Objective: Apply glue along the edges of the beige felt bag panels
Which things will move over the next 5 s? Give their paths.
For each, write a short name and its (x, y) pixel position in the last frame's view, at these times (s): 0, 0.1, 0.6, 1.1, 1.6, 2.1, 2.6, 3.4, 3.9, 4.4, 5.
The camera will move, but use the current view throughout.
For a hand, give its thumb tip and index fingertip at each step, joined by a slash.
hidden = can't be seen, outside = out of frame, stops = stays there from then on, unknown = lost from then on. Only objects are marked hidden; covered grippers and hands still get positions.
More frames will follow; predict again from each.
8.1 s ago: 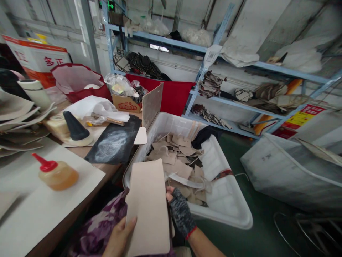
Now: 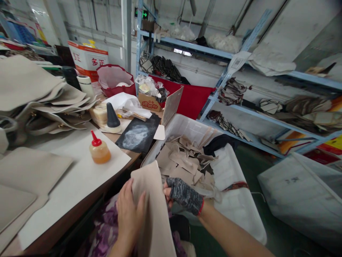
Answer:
beige bag panel with handle: (152, 213) (153, 215) (153, 220) (153, 220) (152, 222) (151, 221) (152, 222) (151, 222) (156, 219) (154, 221) (156, 215)
left hand: (145, 191)/(138, 185) (154, 194)/(149, 194) (157, 195)/(152, 203) (156, 196)/(153, 202) (155, 192)/(152, 202) (156, 193)/(152, 202) (155, 194)/(152, 202) (150, 197)/(148, 204) (154, 198)/(151, 207) (152, 195)/(146, 206) (148, 189)/(144, 199)
right hand: (163, 192)/(165, 195) (161, 193)/(162, 196) (155, 194)/(157, 195) (153, 194)/(156, 195) (153, 194)/(156, 195) (154, 193)/(156, 195) (155, 192)/(156, 193) (156, 191)/(158, 193) (156, 200)/(163, 201) (167, 189)/(166, 189) (171, 203)/(165, 200)

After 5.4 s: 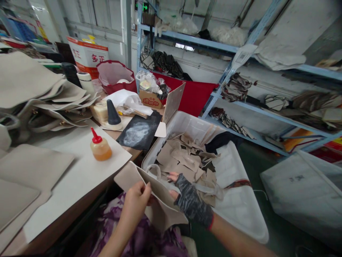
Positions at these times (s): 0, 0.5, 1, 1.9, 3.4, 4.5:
beige bag panel with handle: (154, 200) (155, 196) (148, 204) (154, 197) (150, 210) (157, 211)
left hand: (151, 184)/(147, 196) (142, 180)/(142, 175) (135, 191)/(140, 183) (138, 195)/(145, 198) (150, 189)/(154, 192) (157, 187)/(163, 187)
right hand: (173, 190)/(170, 179) (169, 190)/(161, 184) (168, 182)/(163, 169) unknown

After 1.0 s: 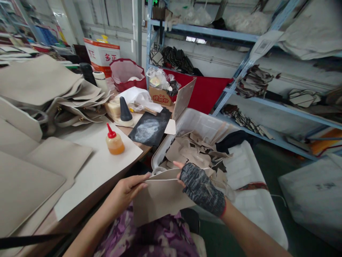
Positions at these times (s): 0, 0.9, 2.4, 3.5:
beige bag panel with handle: (160, 198) (165, 191) (162, 203) (169, 205)
left hand: (148, 184)/(152, 177) (151, 189)/(156, 191) (162, 183)/(166, 187) (168, 182)/(175, 183)

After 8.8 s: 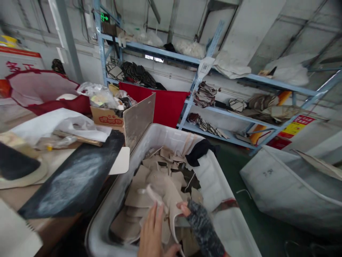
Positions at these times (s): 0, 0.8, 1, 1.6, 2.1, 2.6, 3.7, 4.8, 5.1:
right hand: (181, 203)/(176, 206) outside unknown

